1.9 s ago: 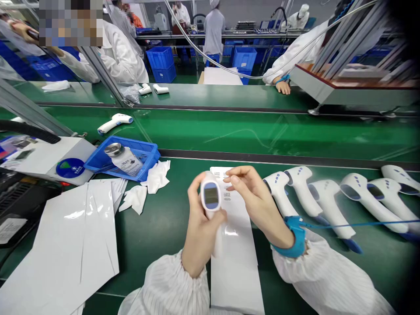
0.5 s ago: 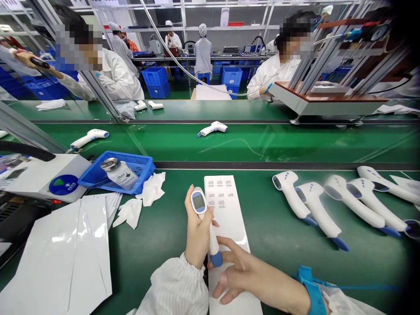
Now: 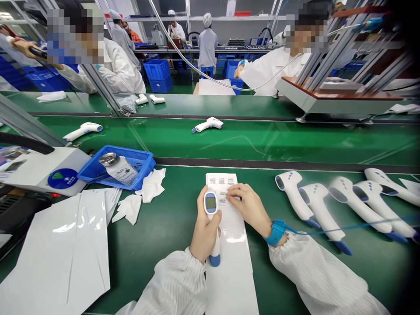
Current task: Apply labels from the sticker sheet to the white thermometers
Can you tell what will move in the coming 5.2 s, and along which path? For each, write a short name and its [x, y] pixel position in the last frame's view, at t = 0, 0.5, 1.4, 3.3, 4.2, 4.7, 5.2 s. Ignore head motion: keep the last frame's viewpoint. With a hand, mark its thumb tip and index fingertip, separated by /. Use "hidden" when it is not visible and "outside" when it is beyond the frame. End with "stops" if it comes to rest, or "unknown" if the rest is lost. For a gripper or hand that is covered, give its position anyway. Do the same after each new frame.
white and blue thermometer: [212, 217] [212, 215] [213, 216] hidden [200, 200] [210, 217] [213, 189]
right hand: [228, 196]/[225, 198] [225, 209]/[225, 211] [216, 197]/[217, 199] [214, 195]/[214, 197] [213, 210]/[215, 194] [212, 196]/[211, 195] [217, 201]/[214, 189]

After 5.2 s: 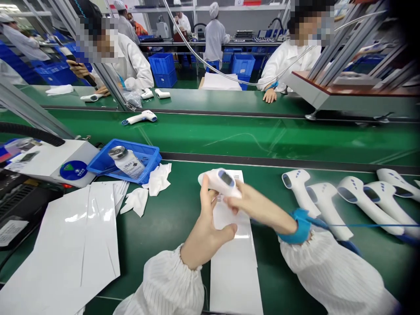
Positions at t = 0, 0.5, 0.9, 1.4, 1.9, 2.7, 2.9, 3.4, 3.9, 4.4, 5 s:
white and blue thermometer: [222, 184] [239, 132] stops
white and blue thermometer: [301, 190] [301, 190] [264, 192] [203, 206] [203, 198] [212, 205] [226, 224] stops
left hand: [237, 222]/[206, 176] [224, 213]/[225, 197] [241, 214]/[223, 189] [210, 197]/[194, 178] [213, 190]/[200, 173] [222, 200]/[208, 177] [237, 216]/[220, 191] [238, 220]/[223, 194] [238, 221]/[223, 193] [238, 222]/[223, 193] [227, 216]/[221, 195]
right hand: [224, 196]/[220, 185] [266, 174]/[270, 161] [265, 202]/[264, 191] [221, 238]/[215, 231] [222, 192]/[217, 193] [233, 232]/[236, 231] [235, 219]/[234, 222] [234, 205]/[235, 209] [234, 204]/[233, 208] stops

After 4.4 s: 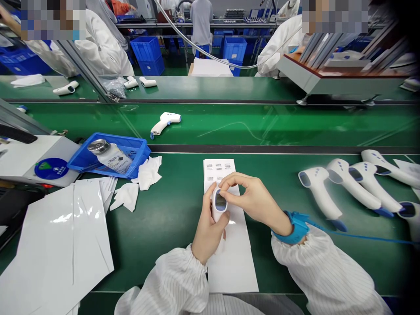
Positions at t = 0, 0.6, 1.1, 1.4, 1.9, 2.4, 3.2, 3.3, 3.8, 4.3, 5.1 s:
white and blue thermometer: [220, 213] [219, 213] [219, 214] [219, 214] [212, 198] [207, 200] [213, 216] [207, 209] [198, 209] [192, 215] [187, 118]
blank glossy white backing sheet: [232, 243] [232, 243] [232, 243] [232, 243] [232, 243] [232, 243] [232, 243] [232, 243] [232, 243] [232, 243] [196, 230]
left hand: [230, 210]/[215, 183] [219, 205]/[213, 185] [221, 205]/[216, 184] [217, 195]/[218, 186] [211, 195]/[208, 182] [210, 198]/[205, 183] [223, 227]/[210, 182] [222, 224]/[204, 179] [219, 215]/[195, 174] [214, 215]/[191, 174] [181, 206]/[182, 211]
right hand: [224, 192]/[223, 195] [223, 192]/[223, 195] [224, 192]/[224, 195] [222, 192]/[222, 195] [224, 191]/[226, 195] [218, 207]/[222, 193] [212, 193]/[212, 186] [204, 213]/[204, 182] [206, 212]/[197, 184] [215, 185]/[210, 183] [233, 166]/[235, 156]

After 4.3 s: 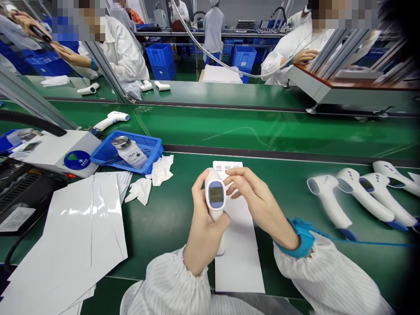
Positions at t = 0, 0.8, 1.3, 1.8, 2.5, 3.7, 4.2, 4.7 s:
white and blue thermometer: [215, 203] [164, 123] stops
white and blue thermometer: [330, 200] [330, 200] [306, 193] [287, 186] [222, 218] outside hidden hidden
blank glossy white backing sheet: [238, 245] [207, 224] [76, 250] [72, 245] stops
left hand: [226, 211]/[206, 172] [193, 202]/[193, 207] [56, 227]/[45, 228] [103, 217]/[78, 192] [226, 204]/[210, 181] outside unknown
right hand: [230, 182]/[224, 181] [243, 168]/[245, 159] unknown

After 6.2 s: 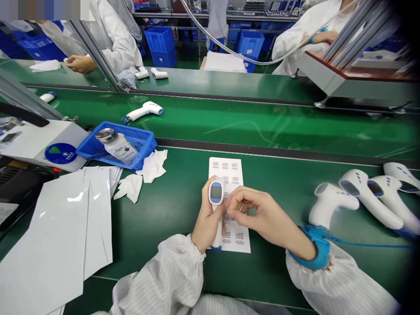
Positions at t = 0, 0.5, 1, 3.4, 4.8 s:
white and blue thermometer: [217, 207] [214, 205] [195, 190] hidden hidden
white and blue thermometer: [329, 203] [329, 203] [329, 203] [329, 203] outside
left hand: [227, 196]/[215, 177] [226, 196]/[214, 177] [199, 195]/[182, 165] [191, 190]/[197, 179] outside
right hand: [231, 212]/[233, 216] [229, 211]/[232, 216] [228, 219]/[233, 227] [266, 238]/[268, 240] unknown

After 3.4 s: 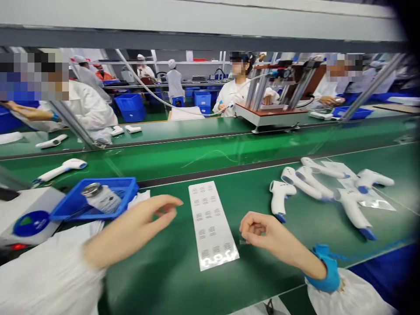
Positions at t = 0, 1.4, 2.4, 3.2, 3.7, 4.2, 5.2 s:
white and blue thermometer: [280, 195] hidden hidden [210, 237] stops

